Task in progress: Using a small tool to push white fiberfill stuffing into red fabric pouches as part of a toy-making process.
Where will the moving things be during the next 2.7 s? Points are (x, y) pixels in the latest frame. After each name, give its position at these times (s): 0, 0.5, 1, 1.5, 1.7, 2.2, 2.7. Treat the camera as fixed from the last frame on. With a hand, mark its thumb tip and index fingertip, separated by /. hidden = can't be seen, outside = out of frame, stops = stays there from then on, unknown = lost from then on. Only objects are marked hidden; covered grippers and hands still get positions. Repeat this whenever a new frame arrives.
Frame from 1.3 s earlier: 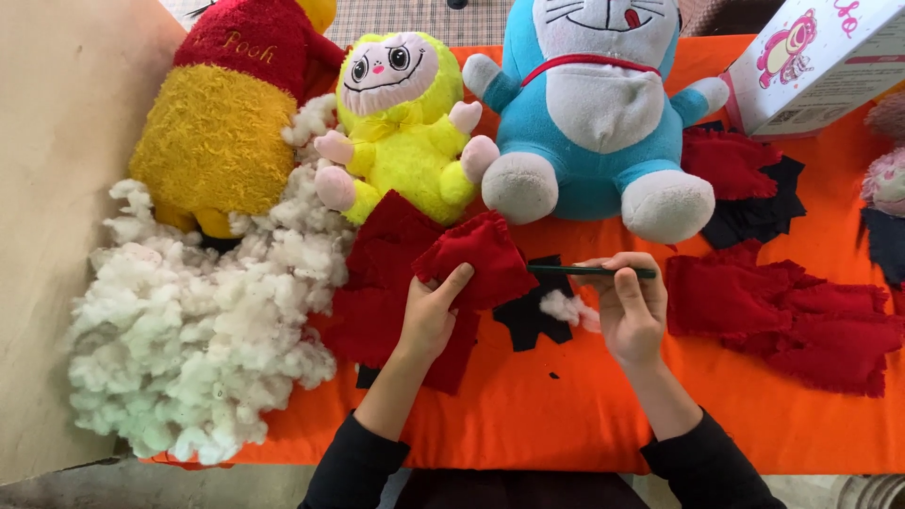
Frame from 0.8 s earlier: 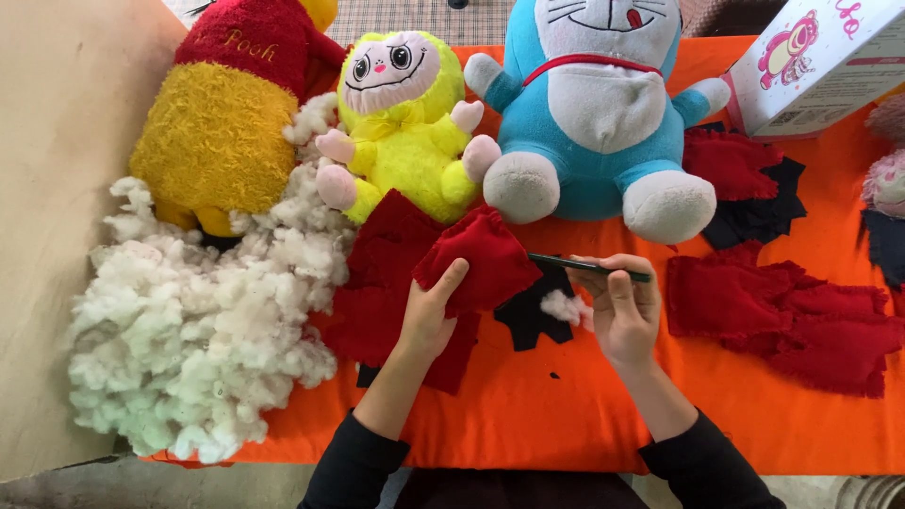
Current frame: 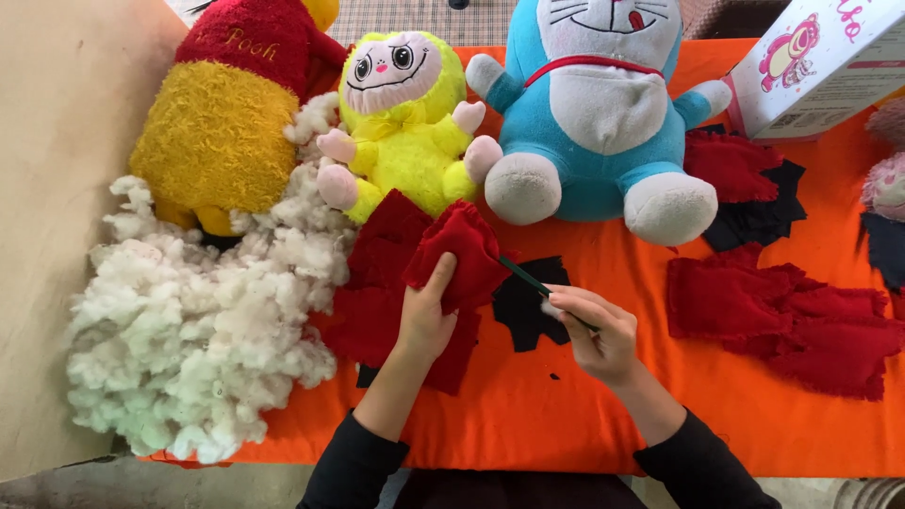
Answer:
stuffed red fabric pouch: (460, 254) (472, 259) (490, 284) (478, 258) (476, 248) (481, 248) (489, 250)
dark green pen-like tool: (546, 293) (556, 285) (597, 279) (586, 270) (580, 274) (567, 290) (566, 291)
left hand: (454, 247)/(453, 256) (469, 255)/(463, 260) (486, 266)/(482, 270) (469, 277)/(458, 237) (454, 257)/(451, 244) (467, 265)/(459, 267) (455, 263)/(465, 261)
right hand: (557, 306)/(547, 291) (569, 299)/(560, 281) (622, 266)/(603, 270) (617, 267)/(597, 265) (610, 273)/(589, 269) (572, 296)/(549, 284) (568, 300)/(550, 284)

